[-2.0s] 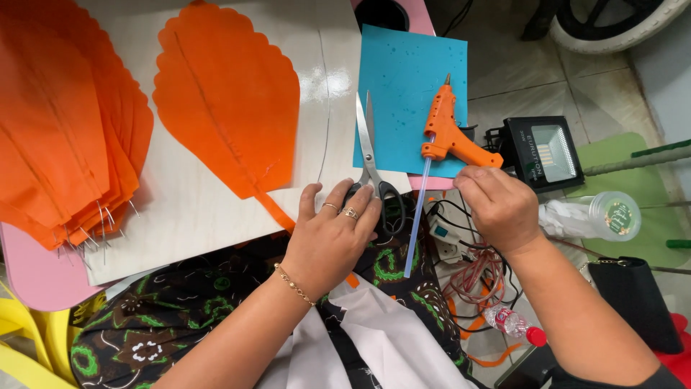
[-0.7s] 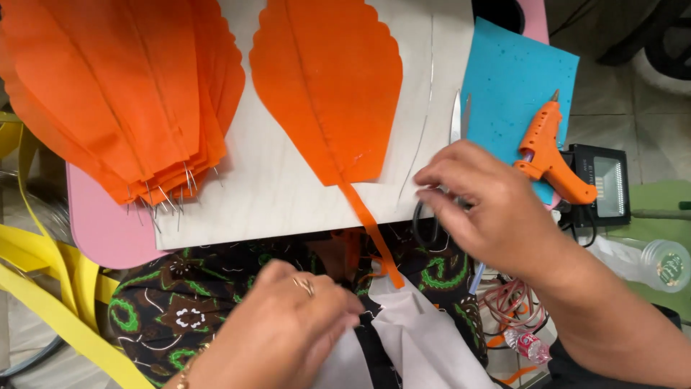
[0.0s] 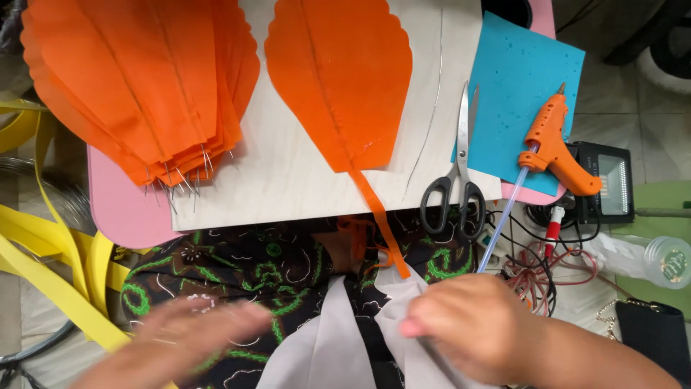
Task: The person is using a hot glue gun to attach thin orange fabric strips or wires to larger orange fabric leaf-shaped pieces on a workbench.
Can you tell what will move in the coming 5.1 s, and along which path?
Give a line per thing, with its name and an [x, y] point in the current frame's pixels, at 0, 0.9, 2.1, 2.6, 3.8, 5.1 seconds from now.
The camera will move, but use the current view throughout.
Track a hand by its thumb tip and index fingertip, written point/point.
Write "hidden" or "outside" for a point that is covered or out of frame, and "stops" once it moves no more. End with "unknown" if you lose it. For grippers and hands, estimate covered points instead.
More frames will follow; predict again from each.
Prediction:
left hand: [235, 373]/[268, 326] [373, 210]/[368, 171] [365, 206]/[367, 163] [366, 207]/[368, 163] [366, 202]/[364, 149] [365, 196]/[363, 149]
right hand: [401, 335]/[410, 333] [385, 135]/[379, 111] [366, 137]/[361, 117] [377, 133]/[376, 116] [380, 133]/[385, 129] [373, 138]/[383, 138]

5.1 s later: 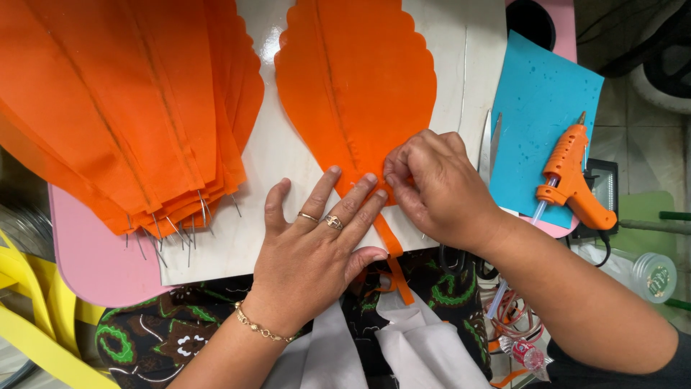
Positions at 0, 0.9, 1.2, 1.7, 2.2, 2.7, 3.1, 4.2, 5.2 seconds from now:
left hand: [389, 252]/[383, 194] [397, 251]/[383, 186] [398, 249]/[381, 188] [394, 246]/[383, 187] [395, 247]/[385, 188] [394, 244]/[384, 189] [392, 239]/[383, 190] [392, 249]/[400, 203] [390, 209]/[391, 169]
right hand: [390, 176]/[404, 178] [410, 172]/[433, 178] [396, 172]/[406, 180] [406, 163]/[413, 167] [387, 176]/[399, 184] [383, 177]/[398, 184] [397, 179]/[406, 183] outside/[568, 386] [414, 174]/[420, 175]

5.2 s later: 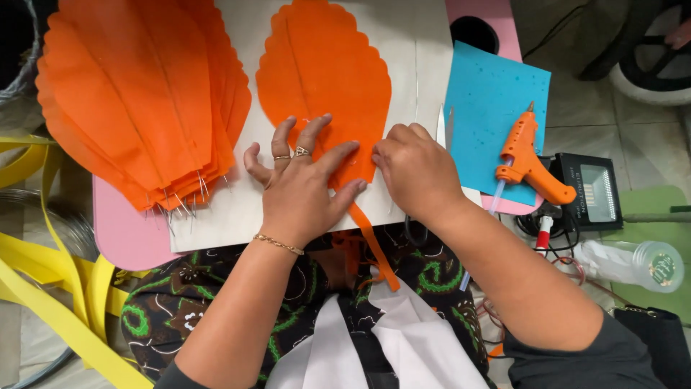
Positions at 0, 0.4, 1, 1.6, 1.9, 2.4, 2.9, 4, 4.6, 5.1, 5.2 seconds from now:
left hand: [356, 184]/[354, 151] [363, 181]/[354, 151] [364, 182]/[350, 146] outside/[407, 315] outside/[414, 378] outside [149, 206]/[176, 180] [188, 263]/[227, 225] [238, 341]/[268, 295] outside/[370, 354] [300, 320]/[285, 292]
right hand: [376, 156]/[382, 157] [382, 163]/[389, 173] outside [446, 353]/[449, 347] [420, 342]/[405, 335] [267, 279]/[292, 237] [300, 342]/[320, 356] [321, 372]/[313, 300] outside/[308, 380] [322, 296]/[266, 320] [391, 336]/[291, 335]

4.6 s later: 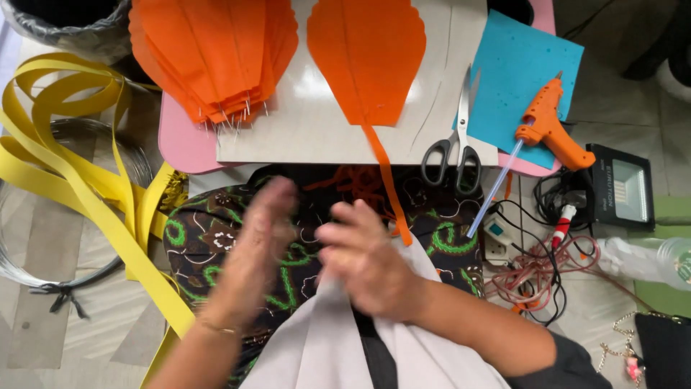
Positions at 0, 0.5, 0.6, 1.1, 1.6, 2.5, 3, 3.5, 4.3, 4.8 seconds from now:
black-handled scissors: [461, 130] [461, 130] [461, 130] [461, 130] [461, 130] [508, 173] [439, 177] [432, 168] [414, 161] [405, 159]
single orange fabric leaf: [366, 41] [366, 41] [366, 41] [366, 41] [366, 41] [366, 56] stops
thin orange fabric strip: [388, 183] [388, 183] [388, 183] [388, 183] [388, 183] [340, 161] [328, 150] [320, 149] [311, 150] [308, 153]
left hand: [260, 217]/[288, 193] [355, 310]/[371, 271] [312, 246]/[302, 218] [348, 276]/[333, 277] [379, 211]/[362, 192] [343, 170]/[355, 166] [329, 145]/[341, 151] [317, 143]/[330, 132] [306, 146]/[326, 137] [306, 147]/[324, 143]
right hand: [327, 291]/[313, 265] [334, 210]/[283, 233] [388, 219]/[303, 226] [385, 306]/[338, 259] [458, 163]/[489, 151] [484, 232]/[480, 172] [463, 175]/[433, 183] [453, 146]/[428, 185] [429, 134]/[410, 178] [417, 133]/[401, 173]

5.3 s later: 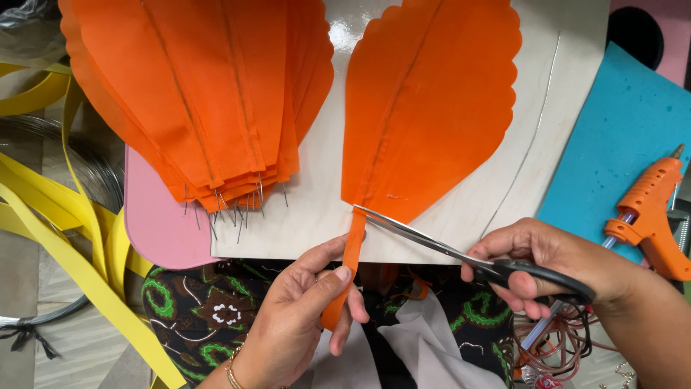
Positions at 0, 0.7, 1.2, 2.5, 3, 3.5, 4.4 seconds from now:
black-handled scissors: [471, 261] [485, 278] [523, 307] [472, 255] [472, 243] [472, 222] [468, 210]
single orange fabric leaf: [429, 102] [430, 102] [429, 107] [420, 105] [424, 100] [428, 87] [428, 83]
thin orange fabric strip: [348, 268] [330, 216] [377, 186] [380, 186] [382, 188] [373, 176] [378, 166]
left hand: [345, 271]/[363, 237] [342, 218]/[354, 204] [333, 215]/[382, 199] [383, 196]/[381, 195] [389, 197]/[392, 191] [384, 187]/[393, 184] [389, 177]/[398, 170]
right hand: [511, 283]/[465, 284] [549, 301]/[475, 303] [545, 343]/[516, 301] [493, 287]/[493, 248] [509, 274]/[497, 232] [513, 240]/[496, 210] [515, 227]/[495, 199]

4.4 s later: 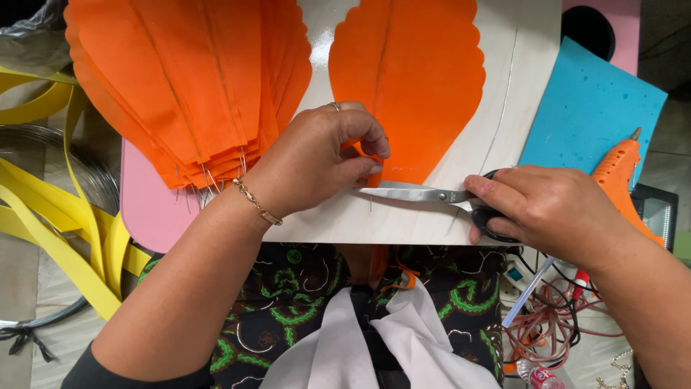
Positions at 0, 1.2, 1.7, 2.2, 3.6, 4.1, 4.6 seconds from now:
black-handled scissors: [449, 197] [484, 214] [585, 221] [528, 181] [517, 186] stops
single orange fabric leaf: [406, 80] [402, 96] stops
thin orange fabric strip: [358, 149] [384, 122] [375, 343] hidden [333, 309] stops
left hand: [372, 164]/[379, 156] [389, 174]/[392, 176] outside [382, 356]/[392, 348] [397, 187]/[396, 129] [280, 313]/[259, 277] [331, 259]/[311, 240]
right hand: [495, 212]/[474, 185] [532, 230]/[513, 203] [588, 261]/[596, 245] [483, 196]/[518, 198] outside unknown

